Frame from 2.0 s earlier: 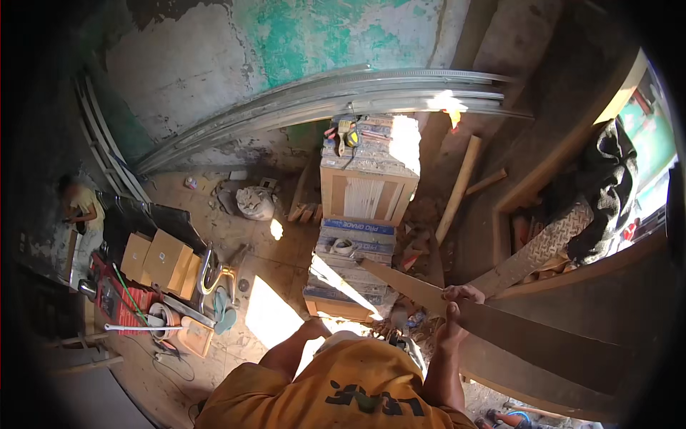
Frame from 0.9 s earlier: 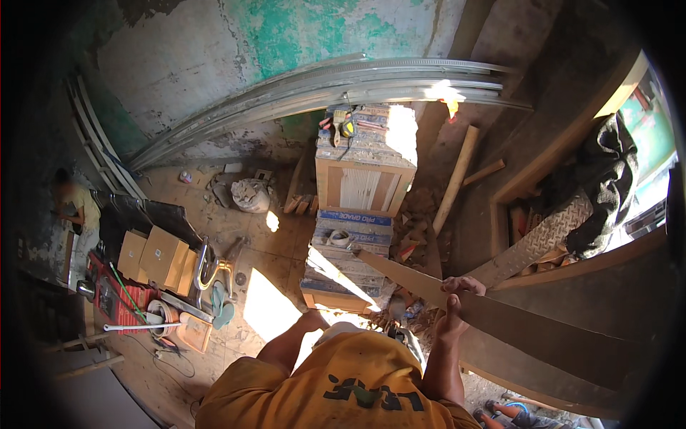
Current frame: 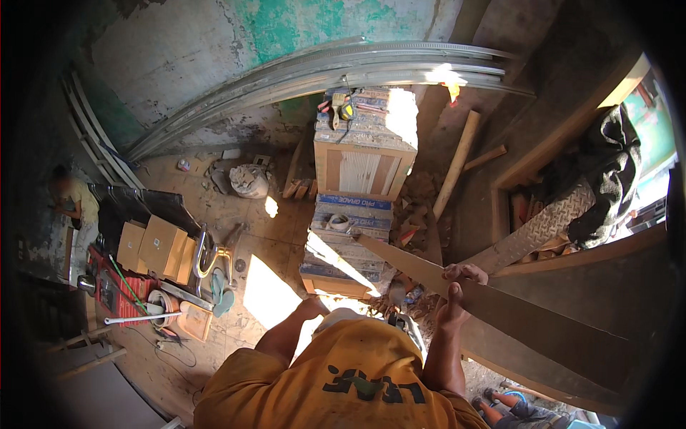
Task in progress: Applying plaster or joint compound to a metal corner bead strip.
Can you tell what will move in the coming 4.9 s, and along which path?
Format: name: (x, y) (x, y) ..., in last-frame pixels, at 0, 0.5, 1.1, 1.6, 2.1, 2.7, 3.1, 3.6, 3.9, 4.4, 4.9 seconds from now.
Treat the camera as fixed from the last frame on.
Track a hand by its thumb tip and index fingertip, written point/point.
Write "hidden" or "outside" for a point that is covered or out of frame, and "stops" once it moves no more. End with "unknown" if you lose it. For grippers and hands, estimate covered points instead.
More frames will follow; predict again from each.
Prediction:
right hand: (454, 285)/(467, 268) (455, 286)/(468, 268) (456, 285)/(468, 266) (455, 280)/(468, 261) stops

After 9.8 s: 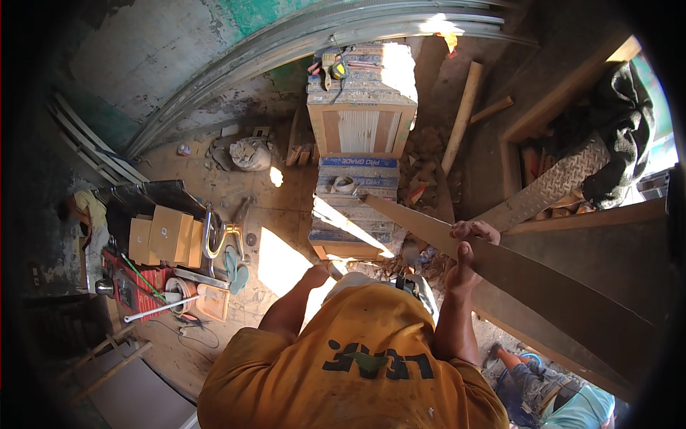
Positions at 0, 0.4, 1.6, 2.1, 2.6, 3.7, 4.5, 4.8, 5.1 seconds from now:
long narrow brown board strip: (488, 262) (488, 261) hidden hidden (485, 259) (496, 256) (453, 244) (452, 249) (459, 246)
left hand: (330, 274)/(326, 275) (330, 275)/(326, 276) (330, 274)/(326, 273) (332, 272)/(327, 271) (330, 276)/(325, 275) (329, 265)/(329, 267) (354, 224)/(364, 233) (357, 227)/(366, 229) (365, 228)/(366, 223)

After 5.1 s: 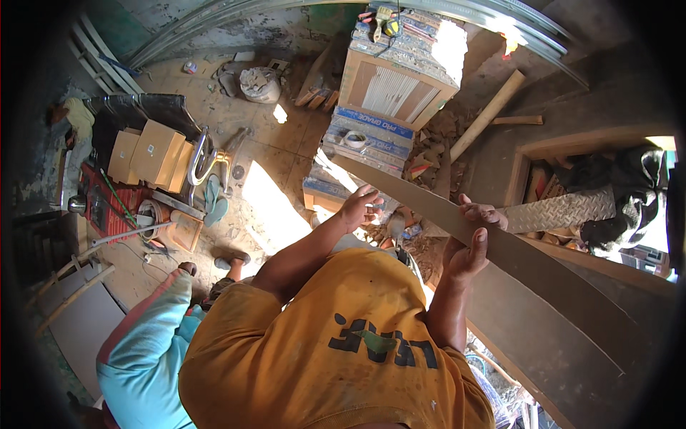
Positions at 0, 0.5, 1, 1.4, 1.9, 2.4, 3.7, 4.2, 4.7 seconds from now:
long narrow brown board strip: (493, 246) (484, 242) (484, 231) (486, 230) (486, 230) (496, 249) stops
left hand: (376, 191)/(375, 187) (373, 198)/(367, 187) (373, 198)/(366, 184) (378, 200)/(371, 186) (380, 199)/(376, 186) (372, 202)/(375, 197) (368, 198)/(356, 183) (376, 198)/(376, 188) (368, 200)/(361, 185)
right hand: (481, 234)/(486, 215) (494, 244)/(512, 217) (497, 224)/(510, 211) (506, 218)/(516, 209) (498, 224)/(512, 211) (490, 232)/(505, 217) stops

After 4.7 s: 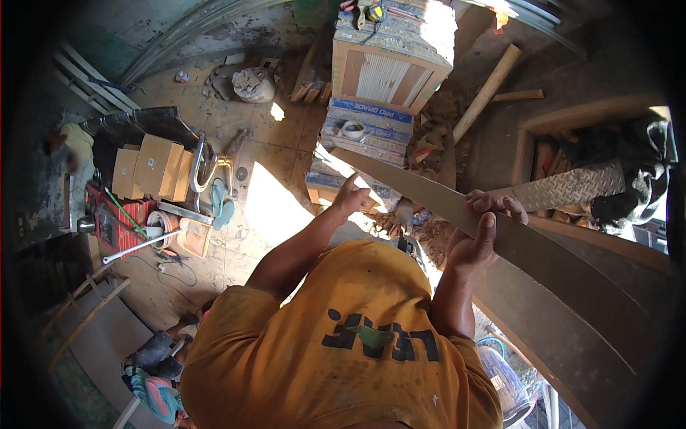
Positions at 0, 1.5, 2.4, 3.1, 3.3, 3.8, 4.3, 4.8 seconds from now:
long narrow brown board strip: (498, 234) (497, 237) (503, 237) (534, 259) (531, 262) (536, 238) stops
left hand: (369, 191)/(361, 176) (368, 202)/(357, 169) (374, 202)/(368, 167) (378, 209)/(376, 174) (384, 206)/(380, 169) (401, 208)/(394, 175) (393, 217)/(386, 187) (383, 279)/(364, 267)
right hand: (490, 216)/(509, 198) (490, 216)/(508, 200) (489, 215)/(509, 201) (494, 224)/(506, 200) (503, 232)/(511, 208) (518, 215)/(523, 203) (526, 209)/(530, 197) (521, 240)/(532, 219)

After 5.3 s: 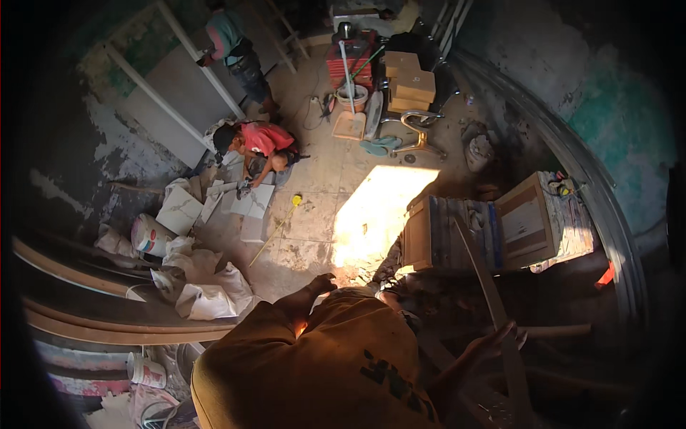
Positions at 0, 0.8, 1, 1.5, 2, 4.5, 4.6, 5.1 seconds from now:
long narrow brown board strip: (504, 327) (493, 309) (494, 310) (486, 302) (488, 303) (493, 307) stops
left hand: (334, 289)/(334, 276) (313, 303)/(309, 296) (312, 307)/(306, 302) (308, 309)/(307, 304) (310, 310)/(309, 309) (311, 303)/(309, 300) stops
right hand: (510, 323)/(517, 325) (494, 303)/(499, 304) (497, 305)/(503, 304) (480, 276)/(486, 277) (491, 288)/(499, 289) (499, 304)/(504, 305) stops

